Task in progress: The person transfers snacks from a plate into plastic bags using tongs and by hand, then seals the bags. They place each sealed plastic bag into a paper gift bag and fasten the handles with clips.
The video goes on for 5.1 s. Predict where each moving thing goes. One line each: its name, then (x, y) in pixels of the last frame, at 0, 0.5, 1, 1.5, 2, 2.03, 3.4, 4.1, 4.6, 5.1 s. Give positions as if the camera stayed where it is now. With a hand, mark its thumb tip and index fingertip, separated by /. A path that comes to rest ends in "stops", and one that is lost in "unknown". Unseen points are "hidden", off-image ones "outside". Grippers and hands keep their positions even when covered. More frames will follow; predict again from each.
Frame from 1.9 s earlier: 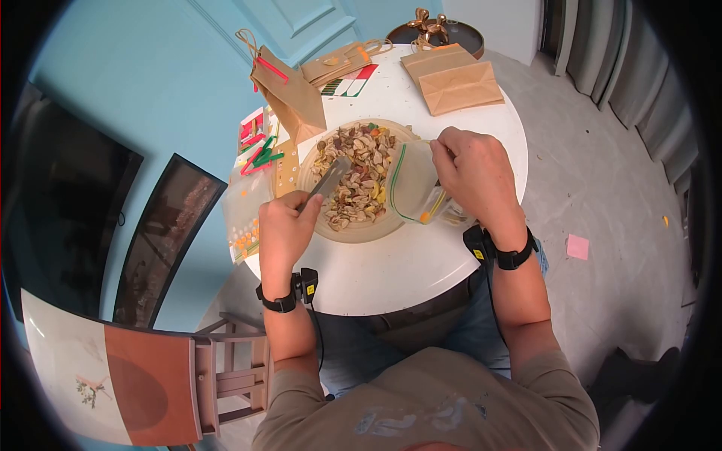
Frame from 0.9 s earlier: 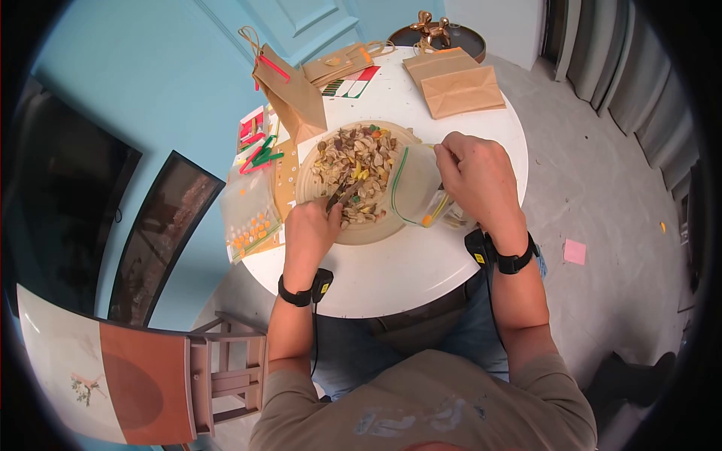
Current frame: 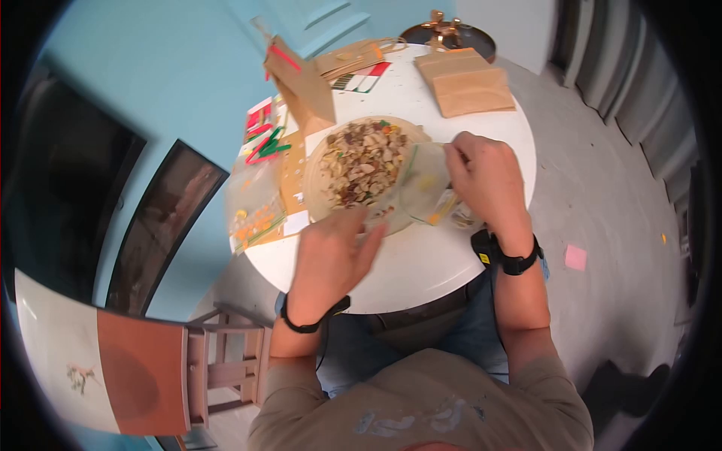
metal tongs: (381, 210) (246, 211) (244, 214) (246, 202) (243, 218) (245, 218) (363, 193) (362, 189) (404, 190) (397, 183)
clear zip bag with green and yellow seal: (431, 187) (429, 191) (425, 190) (429, 190) (431, 189) (430, 190) (458, 178) (461, 176) (452, 179) (471, 170)
left hand: (375, 227)/(361, 214) (251, 224)/(242, 231) (250, 219)/(242, 230) (246, 215)/(242, 222) (242, 222)/(236, 235) (244, 225)/(238, 237) (358, 210)/(341, 209) (356, 200)/(345, 205) (386, 209)/(371, 201) (390, 190)/(372, 192)
right hand: (451, 148)/(459, 157) (450, 150)/(456, 156) (444, 149)/(451, 157) (450, 150)/(456, 158) (455, 150)/(463, 161) (455, 150)/(462, 161) (483, 134)/(487, 143) (490, 131)/(494, 140) (471, 138)/(478, 149) (506, 128)/(509, 140)

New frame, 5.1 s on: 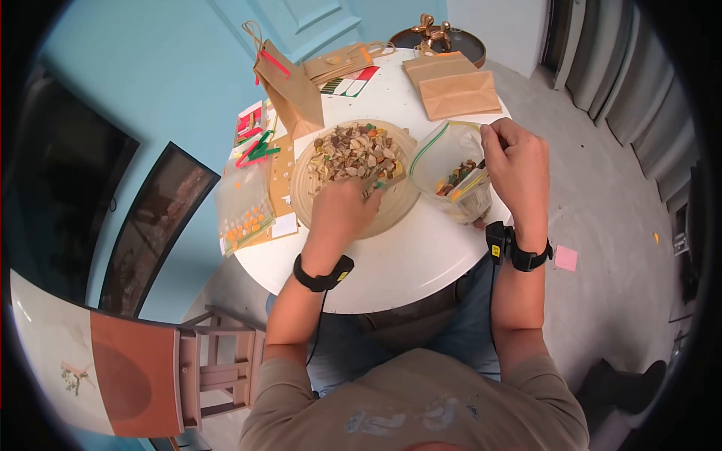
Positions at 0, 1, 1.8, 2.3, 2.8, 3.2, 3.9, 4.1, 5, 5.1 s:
metal tongs: (381, 185) (339, 177) (338, 219) (298, 210) (330, 194) (326, 194) (324, 181) (326, 182) (319, 189) (314, 189)
clear zip bag with green and yellow seal: (451, 171) (434, 175) (430, 180) (427, 181) (425, 181) (426, 181) (428, 180) (426, 180) stops
left hand: (374, 192)/(356, 194) (336, 196)/(323, 201) (333, 236)/(317, 233) (299, 223)/(286, 230) (329, 206)/(315, 215) (318, 207)/(309, 213) (321, 189)/(306, 193) (326, 191)/(312, 195) (315, 199)/(306, 208) (312, 200)/(303, 208)
right hand: (486, 130)/(490, 141) (461, 137)/(466, 147) (455, 143)/(463, 155) unknown

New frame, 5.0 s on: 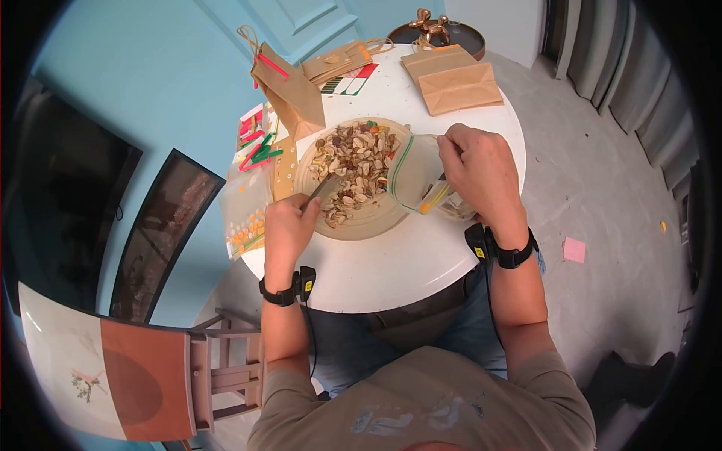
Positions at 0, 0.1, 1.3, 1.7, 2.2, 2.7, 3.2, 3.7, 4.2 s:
clear zip bag with green and yellow seal: (423, 177) (423, 177) (430, 178) (408, 227) (399, 270) (365, 226) (357, 230) (348, 232) (350, 233)
left hand: (318, 200)/(310, 209) (314, 201)/(307, 209) (338, 207)/(322, 199) (358, 250)/(363, 217) (374, 266)/(361, 267) (355, 232)/(328, 235) (321, 228)/(304, 201) (315, 222)/(299, 196) (318, 215)/(307, 201)
right hand: (446, 140)/(454, 153) (446, 140)/(453, 153) (462, 136)/(468, 143) (441, 175)/(446, 180) (407, 210)/(413, 214) (403, 231)/(383, 168) (392, 198)/(388, 191) (382, 202)/(380, 192) (380, 194)/(380, 190)

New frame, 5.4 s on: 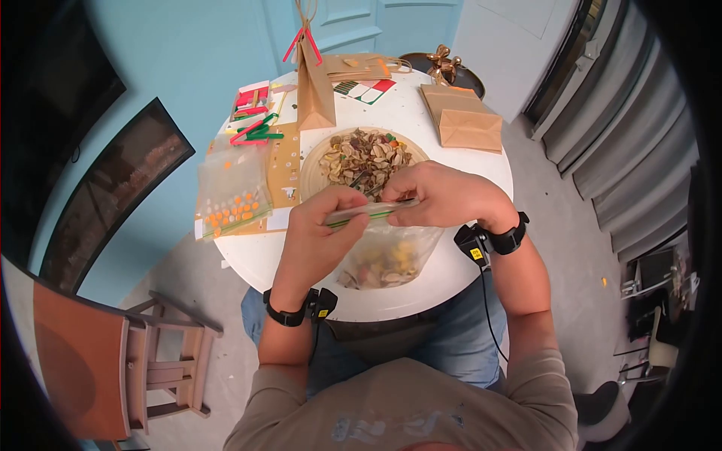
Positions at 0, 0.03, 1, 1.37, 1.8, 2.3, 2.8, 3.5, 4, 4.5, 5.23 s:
brown paper gift bag with orange trim: (464, 120) (464, 120) (464, 120) (464, 120) (464, 120) (464, 120) (466, 114) (301, 188) (212, 225) (193, 220) (204, 254)
left hand: (362, 218)/(360, 203) (362, 218)/(360, 203) (362, 225)/(359, 207) (361, 224)/(359, 206) (363, 225)/(361, 209) (363, 227)/(361, 211) (355, 229)/(346, 196) (157, 214)/(189, 180) (129, 265)/(136, 223) (117, 264)/(123, 228) (161, 263)/(178, 265)
right hand: (392, 223)/(392, 210) (392, 223)/(392, 210) (385, 223)/(387, 214) (376, 219)/(376, 208) (389, 222)/(391, 211) (452, 115)/(449, 98) (468, 104)/(469, 101) (427, 188)/(411, 160) (323, 223)/(288, 207) (297, 222)/(257, 196) (249, 251)/(245, 226)

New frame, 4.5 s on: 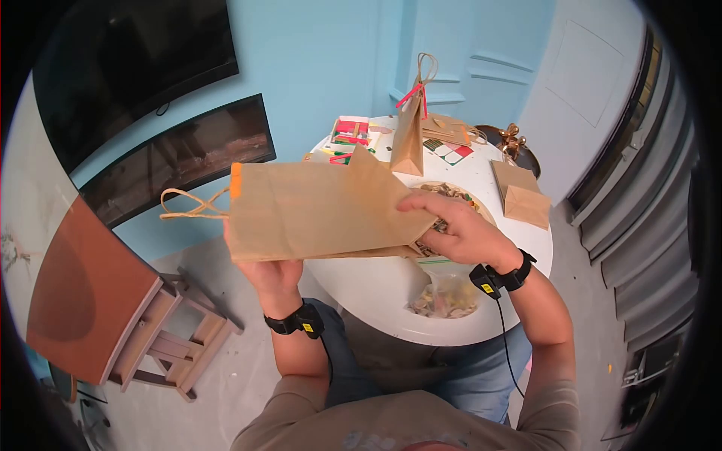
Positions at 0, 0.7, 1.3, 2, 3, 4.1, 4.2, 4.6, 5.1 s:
clear zip bag with green and yellow seal: (442, 289) (442, 289) (442, 289) (442, 289) (493, 278) (421, 221) (416, 222) (390, 220) (377, 234)
brown paper gift bag with orange trim: (327, 210) (330, 242) (380, 235) (369, 239) (414, 229) (397, 263) (395, 262) (393, 260) (378, 261)
left hand: (227, 219)/(253, 189) (288, 234)/(307, 241) (309, 265)/(317, 288) (339, 246)/(353, 265) (374, 228)/(385, 248) (386, 239)/(394, 260) (378, 241)/(387, 256) (366, 239)/(371, 258) (337, 252)/(346, 264)
right hand: (424, 236)/(401, 208) (394, 245)/(387, 227) (444, 196)/(454, 209) (472, 239)/(470, 231) (535, 261)/(530, 257) (424, 208)/(427, 206) (417, 213)/(416, 212) (408, 231)/(413, 220) (393, 238)/(403, 235)

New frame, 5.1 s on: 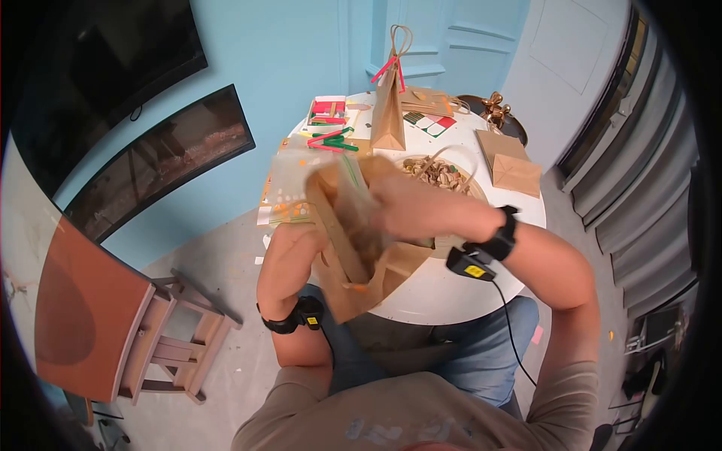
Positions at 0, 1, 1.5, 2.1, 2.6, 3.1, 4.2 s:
clear zip bag with green and yellow seal: (361, 214) (355, 190) (352, 209) (350, 212) hidden hidden hidden
brown paper gift bag with orange trim: (355, 248) (351, 212) (350, 220) (362, 224) (396, 235) (398, 242) (462, 87)
zip bag with orange and white dots: (288, 189) (288, 189) (288, 189) (288, 189) (288, 189) (288, 189) (311, 179)
left hand: (315, 240)/(327, 251) (307, 228)/(323, 242) (302, 229)/(316, 245) (316, 231)/(328, 247) (351, 242)/(364, 261) (379, 238)/(372, 234) (335, 220)/(330, 210)
right hand: (374, 219)/(386, 214) (370, 192)/(370, 184) (422, 158)/(451, 152) (418, 174)/(428, 189) (437, 194)/(444, 200) (422, 281)/(437, 242) (484, 61)/(485, 71)

